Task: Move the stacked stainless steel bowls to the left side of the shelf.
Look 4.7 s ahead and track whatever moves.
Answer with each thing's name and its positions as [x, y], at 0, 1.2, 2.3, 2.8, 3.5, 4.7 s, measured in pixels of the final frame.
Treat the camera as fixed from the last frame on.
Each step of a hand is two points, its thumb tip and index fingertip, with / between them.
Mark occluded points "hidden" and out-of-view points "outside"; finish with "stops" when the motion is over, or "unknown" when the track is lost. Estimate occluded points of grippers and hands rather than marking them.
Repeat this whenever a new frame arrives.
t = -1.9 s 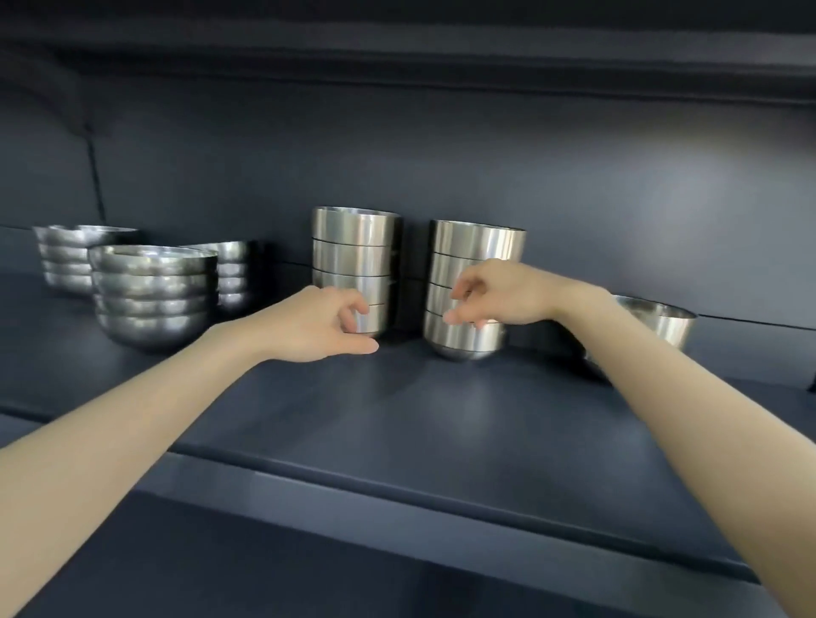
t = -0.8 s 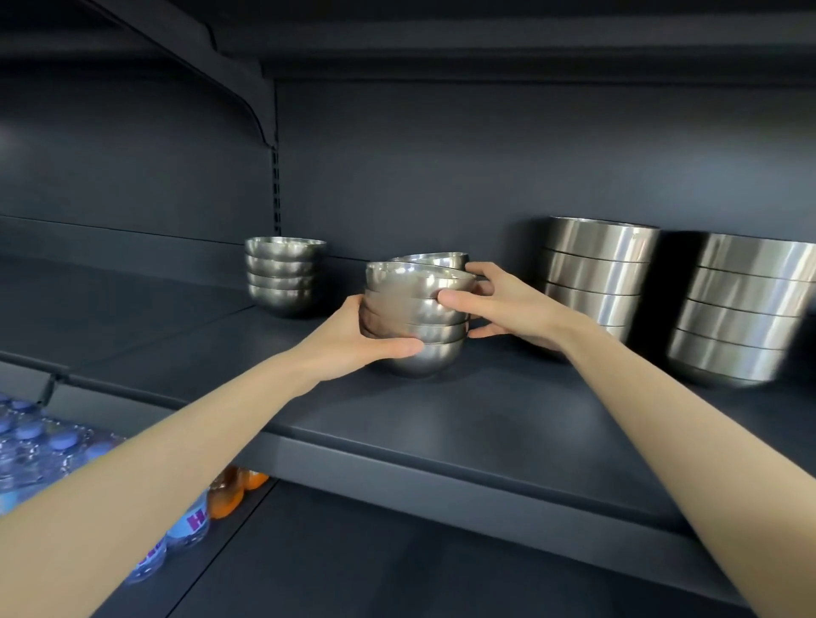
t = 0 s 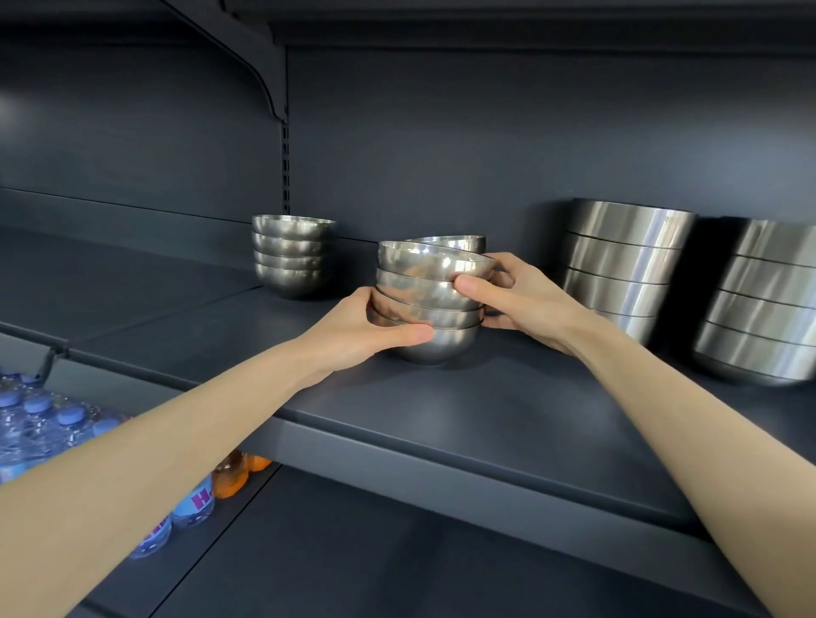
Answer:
stack of stainless steel bowls: [431, 301] [431, 275] hidden hidden outside outside
left hand: [433, 332]/[411, 307] [429, 313]/[402, 297] unknown
right hand: [454, 282]/[461, 264] [453, 254]/[460, 239] unknown

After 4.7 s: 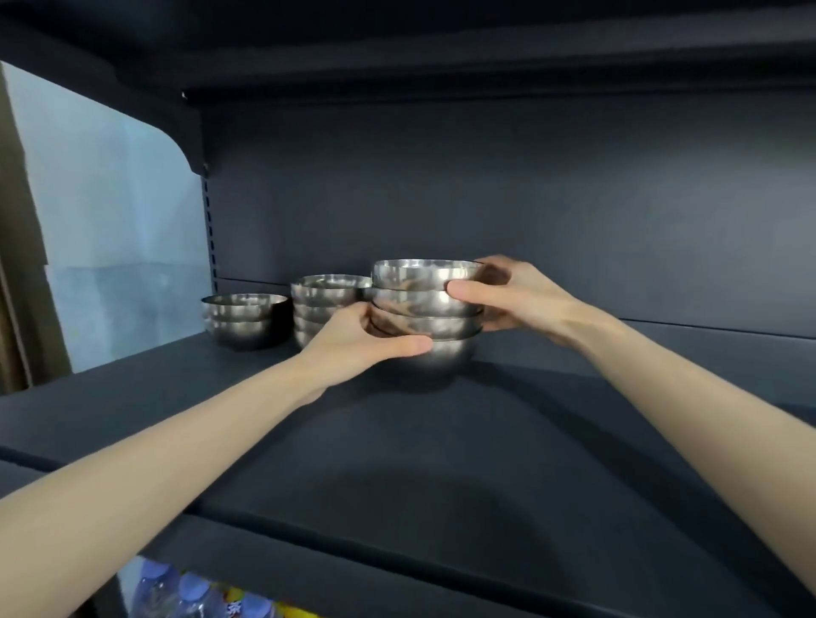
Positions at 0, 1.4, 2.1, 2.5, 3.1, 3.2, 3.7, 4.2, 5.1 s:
stack of stainless steel bowls: [428, 315] [417, 328] [422, 327] [424, 327] [430, 326] [430, 326] [430, 326] [424, 327] hidden
left hand: [432, 345]/[412, 327] [416, 357]/[402, 341] [417, 353]/[410, 343] [416, 349]/[411, 344] [418, 350]/[418, 344] [418, 351]/[418, 343] [418, 354]/[415, 346] [411, 360]/[406, 331] unknown
right hand: [447, 288]/[451, 273] [440, 320]/[454, 294] [442, 316]/[457, 297] [443, 316]/[457, 298] [446, 313]/[466, 296] [444, 314]/[465, 297] [441, 315]/[466, 298] [489, 335]/[514, 306] unknown

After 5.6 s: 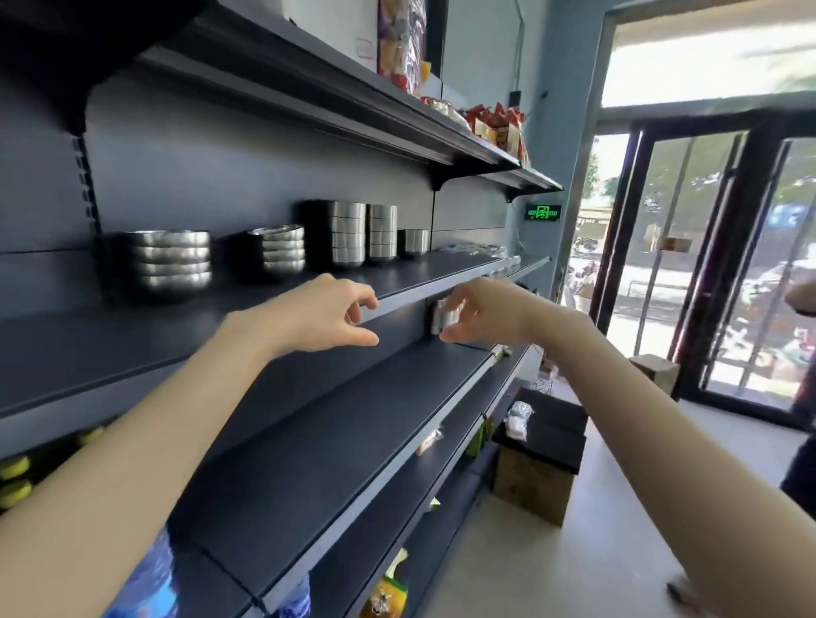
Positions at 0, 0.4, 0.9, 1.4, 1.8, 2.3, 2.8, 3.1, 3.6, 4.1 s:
left hand: [379, 340]/[378, 311] [414, 281]/[409, 263] [368, 269]/[354, 256] [312, 268]/[285, 252] [303, 261]/[256, 244] [299, 259]/[270, 253] [297, 260]/[282, 249] [297, 260]/[280, 258] [295, 260]/[276, 255] [295, 265]/[279, 264]
right hand: [436, 335]/[442, 310] [448, 276]/[452, 262] [397, 257]/[389, 246] [339, 250]/[329, 238] [311, 234]/[300, 212] [301, 232]/[291, 233] [300, 232]/[287, 224] [305, 240]/[288, 235] [303, 241]/[291, 237] [302, 242]/[294, 238]

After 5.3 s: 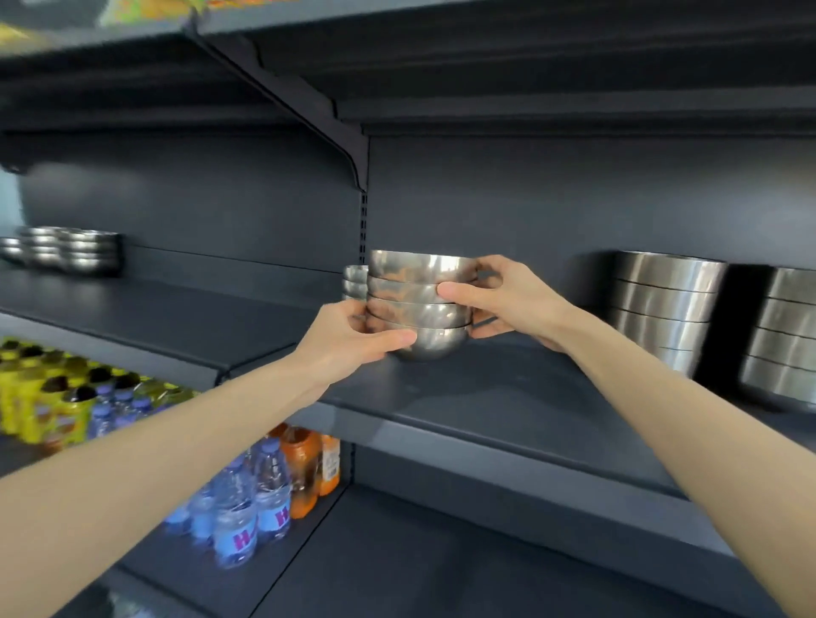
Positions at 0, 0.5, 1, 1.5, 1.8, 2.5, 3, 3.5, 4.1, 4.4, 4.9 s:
stack of stainless steel bowls: [421, 303] [149, 291] outside outside outside [22, 231] [80, 246] [111, 254] stops
left hand: [413, 337]/[398, 321] [136, 336]/[120, 317] outside outside outside [6, 249]/[15, 242] [62, 260]/[76, 252] [95, 268]/[105, 262] [97, 264]/[104, 259] stops
right hand: [437, 287]/[453, 270] [154, 269]/[204, 249] outside outside outside [6, 222]/[51, 214] [66, 237]/[98, 230] [97, 247]/[133, 238] [102, 249]/[133, 241] [102, 249]/[137, 240] [105, 248]/[146, 239]

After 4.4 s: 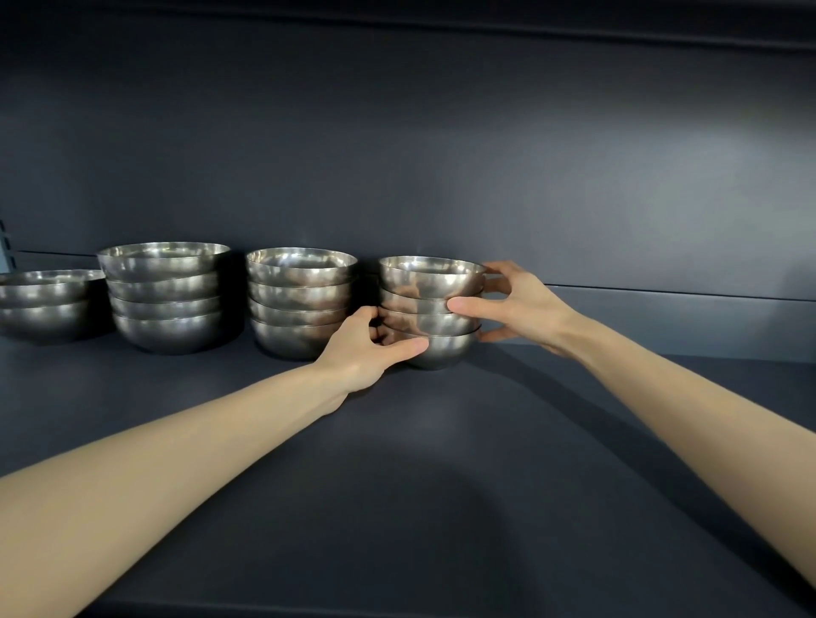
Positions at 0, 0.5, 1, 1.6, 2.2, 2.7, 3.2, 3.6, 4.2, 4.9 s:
left hand: [427, 338]/[400, 313] [426, 338]/[406, 312] [425, 339]/[406, 323] [426, 341]/[414, 325] [424, 339]/[389, 326] [529, 365]/[512, 310] outside unknown
right hand: [448, 304]/[465, 272] [450, 301]/[472, 267] [450, 299]/[470, 267] [452, 300]/[475, 266] [458, 301]/[488, 262] [632, 365]/[632, 312] outside unknown

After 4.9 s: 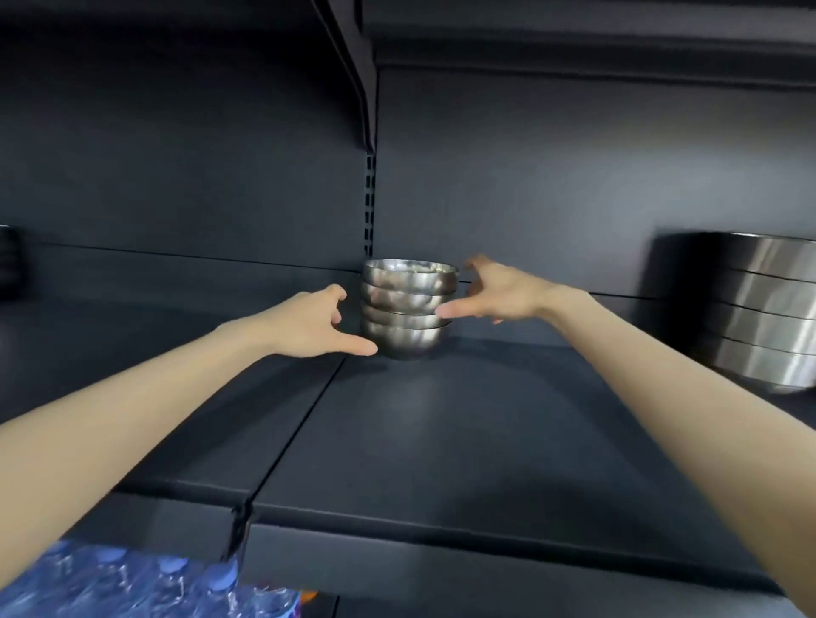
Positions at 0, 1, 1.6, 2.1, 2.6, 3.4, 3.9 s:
stack of stainless steel bowls: [408, 307] [407, 306] [313, 285] [4, 305] outside outside [30, 262]
left hand: [377, 347]/[346, 294] [400, 338]/[389, 314] [302, 327]/[284, 296] outside outside outside outside/[1, 280]
right hand: [432, 311]/[459, 266] [417, 298]/[431, 273] [320, 273]/[355, 223] outside/[101, 224] outside outside/[25, 214] outside/[54, 234]

